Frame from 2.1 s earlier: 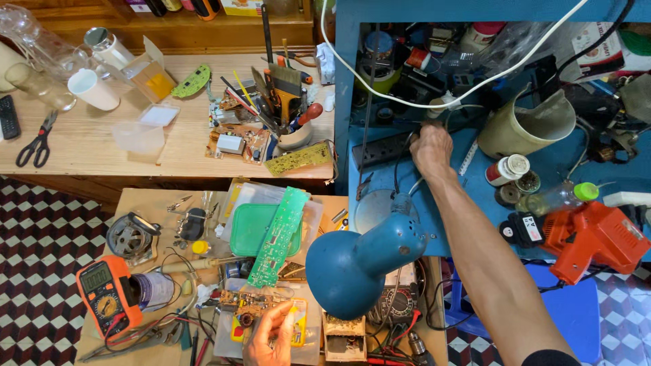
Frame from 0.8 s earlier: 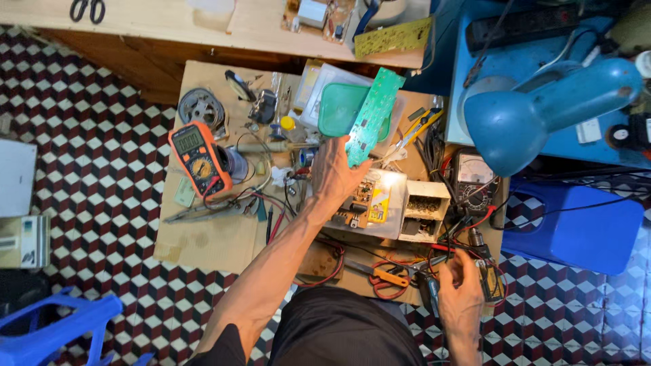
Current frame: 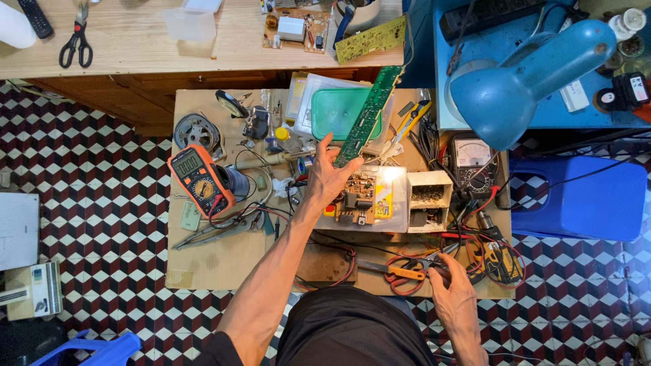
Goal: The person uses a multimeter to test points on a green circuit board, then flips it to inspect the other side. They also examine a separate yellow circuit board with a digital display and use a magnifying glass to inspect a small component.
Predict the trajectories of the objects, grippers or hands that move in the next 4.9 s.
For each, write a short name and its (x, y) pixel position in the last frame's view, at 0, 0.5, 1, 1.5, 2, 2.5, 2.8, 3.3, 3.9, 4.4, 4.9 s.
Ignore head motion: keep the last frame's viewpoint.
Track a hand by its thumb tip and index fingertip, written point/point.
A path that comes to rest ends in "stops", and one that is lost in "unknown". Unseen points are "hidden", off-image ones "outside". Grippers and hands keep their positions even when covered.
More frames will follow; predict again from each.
long green and yellow display circuit board: (368, 116) (397, 158) (404, 205) (408, 210) (408, 212) (419, 201) (416, 209) (416, 208) (426, 213) (432, 210) (433, 207)
left hand: (359, 161)/(328, 135) (362, 206)/(346, 166) (354, 222)/(366, 179) (355, 211)/(380, 169) (355, 211)/(379, 171) (352, 162)/(347, 146) (399, 212)/(391, 196) (398, 180)/(399, 169) (400, 177)/(399, 174) stops
right hand: (433, 269)/(442, 255) (425, 265)/(433, 249) (434, 240)/(465, 212) (449, 244)/(470, 204) (450, 252)/(466, 212) (465, 250)/(449, 240) (457, 257)/(442, 264) (456, 252)/(435, 260) (479, 240)/(431, 238) (492, 228)/(444, 228) (495, 226)/(450, 225)

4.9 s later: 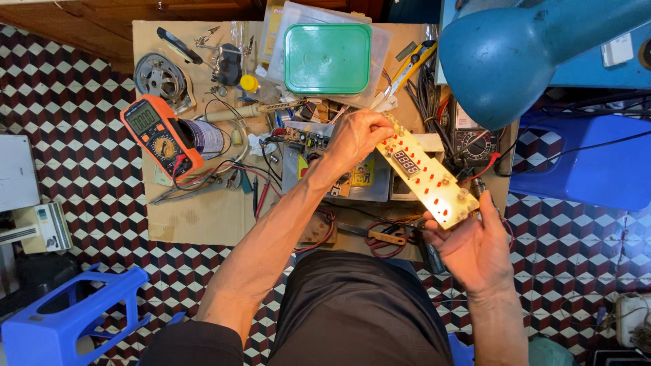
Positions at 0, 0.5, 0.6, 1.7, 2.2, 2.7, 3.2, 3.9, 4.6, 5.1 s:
long green and yellow display circuit board: (423, 171) (425, 165) (423, 166) (433, 158) (428, 156) (432, 152) (436, 151) (436, 154) (436, 153) (440, 150)
left hand: (390, 131)/(389, 127) (385, 138)/(383, 134) (382, 140)/(382, 135) (378, 145)/(379, 137) (374, 142)/(373, 137) (376, 148)/(379, 137) (376, 149)/(381, 137) (379, 149)/(379, 140) (379, 148)/(380, 141) (385, 147)/(384, 143)
right hand: (492, 195)/(443, 189) (477, 187)/(458, 184) (476, 186)/(456, 183) (468, 180)/(470, 159) (465, 173)/(465, 153) (472, 169)/(470, 149) (475, 170)/(473, 149) (479, 171)/(472, 153) (483, 169)/(475, 153) (492, 160)/(479, 151)

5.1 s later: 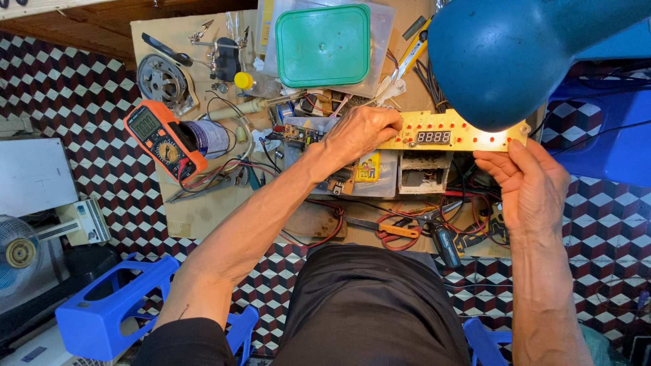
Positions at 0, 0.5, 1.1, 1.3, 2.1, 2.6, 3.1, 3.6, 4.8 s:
long green and yellow display circuit board: (456, 133) (452, 132) (453, 129) (439, 122) (423, 137) (424, 137) (431, 131) (424, 131) (323, 41)
left hand: (394, 133)/(394, 129) (390, 132)/(388, 128) (383, 123)/(386, 113) (353, 120)/(354, 107) (364, 106)/(366, 93) (377, 123)/(369, 91) (354, 101)/(354, 80) (319, 121)/(319, 108) (300, 49)/(303, 43)
right hand: (516, 142)/(502, 132) (509, 144)/(495, 132) (516, 141)/(503, 128) (516, 145)/(509, 132) (486, 176)/(486, 161) (486, 178)/(490, 160) (490, 177)/(492, 158) (482, 177)/(486, 155) (425, 242)/(430, 226)

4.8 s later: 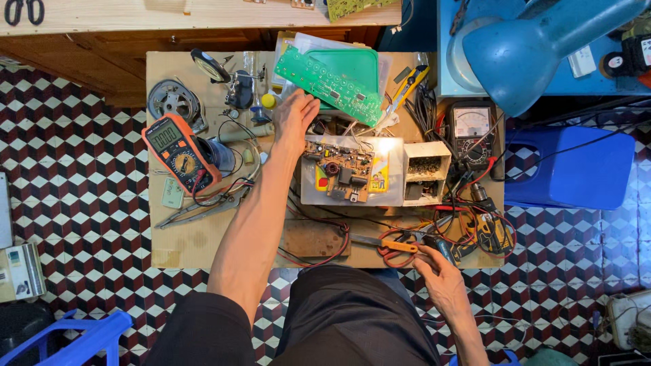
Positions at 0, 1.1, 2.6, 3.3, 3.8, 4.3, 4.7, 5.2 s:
long green and yellow display circuit board: (329, 86) (328, 110) stops
brown circuit board with copper coil: (344, 168) (352, 173) (375, 176) stops
red alligator clip lead: (295, 144) (295, 144) (295, 144) (314, 185) (318, 187) (311, 179) (317, 192) (274, 198)
left hand: (303, 93)/(303, 89) (344, 191)/(354, 189) (352, 210)/(353, 211) (323, 199)/(309, 187) (320, 191)/(316, 185) (314, 187)/(302, 175) (326, 197)/(319, 187) (289, 198)/(275, 190)
right hand: (417, 258)/(418, 246) (382, 181)/(385, 171) (404, 184)/(392, 181) (410, 185)/(400, 175) stops

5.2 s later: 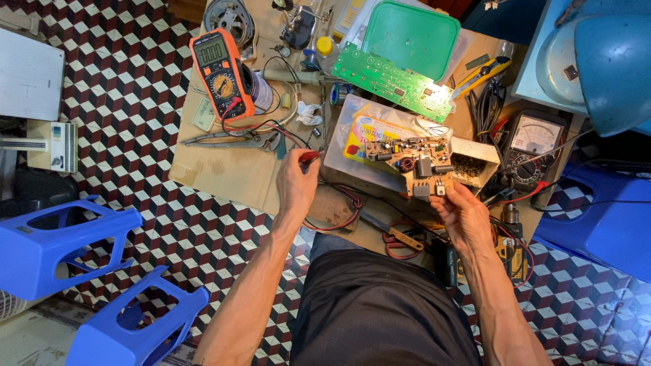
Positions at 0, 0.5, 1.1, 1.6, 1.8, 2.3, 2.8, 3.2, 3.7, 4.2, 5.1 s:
brown circuit board with copper coil: (417, 165) (421, 156) (459, 151) (460, 132) (460, 131) (461, 130) (463, 131) (462, 134) (462, 135) (457, 132) (458, 140)
left hand: (322, 162)/(311, 150) (385, 156)/(382, 128) (419, 149)/(406, 130) (434, 141)/(433, 131) (432, 142)/(433, 133) (435, 143)/(429, 137) (435, 145)/(429, 140) (432, 148)/(427, 143) (428, 150)/(423, 145) (425, 160)/(419, 159) (426, 179)/(419, 176)
right hand: (451, 189)/(444, 179) (471, 184)/(461, 178) (496, 185)/(488, 166) (534, 154)/(535, 138) (543, 143)/(548, 127) (544, 145)/(550, 127) (545, 146)/(553, 127) (542, 148)/(550, 129) (541, 148)/(549, 130) (522, 135)/(529, 119) (517, 122)/(519, 109)

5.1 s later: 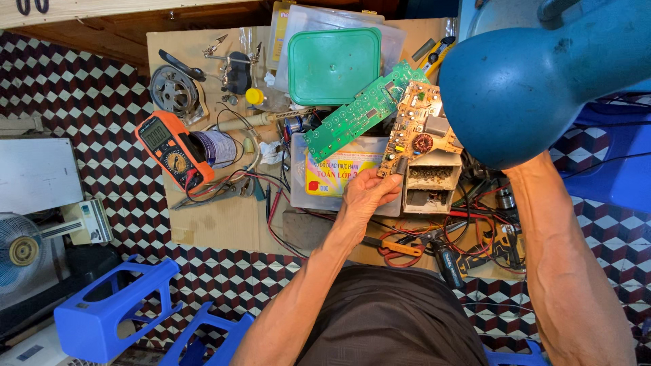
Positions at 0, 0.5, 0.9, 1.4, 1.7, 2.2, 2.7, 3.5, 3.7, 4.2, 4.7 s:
brown circuit board with copper coil: (420, 127) (419, 126) (421, 129) (379, 169) (379, 169) (390, 164) (392, 169) (390, 167) (391, 165) (396, 172) (396, 178)
left hand: (396, 177)/(394, 173) (396, 177)/(395, 170) (383, 176)/(383, 174) (339, 191)/(328, 174) (341, 197)/(323, 177) (387, 162)/(385, 150) (391, 171)/(388, 156) (377, 185)/(370, 161) (380, 185)/(373, 158) (385, 195)/(380, 169) (389, 205)/(385, 179)
right hand: (477, 91)/(476, 74) (474, 87)/(471, 73) (477, 101)/(471, 89) (425, 174)/(417, 164) (425, 175)/(417, 163) (416, 173)/(408, 160) (418, 180)/(410, 165) (426, 180)/(419, 167) (427, 179)/(420, 165) (429, 193)/(425, 177) (433, 204)/(429, 186)

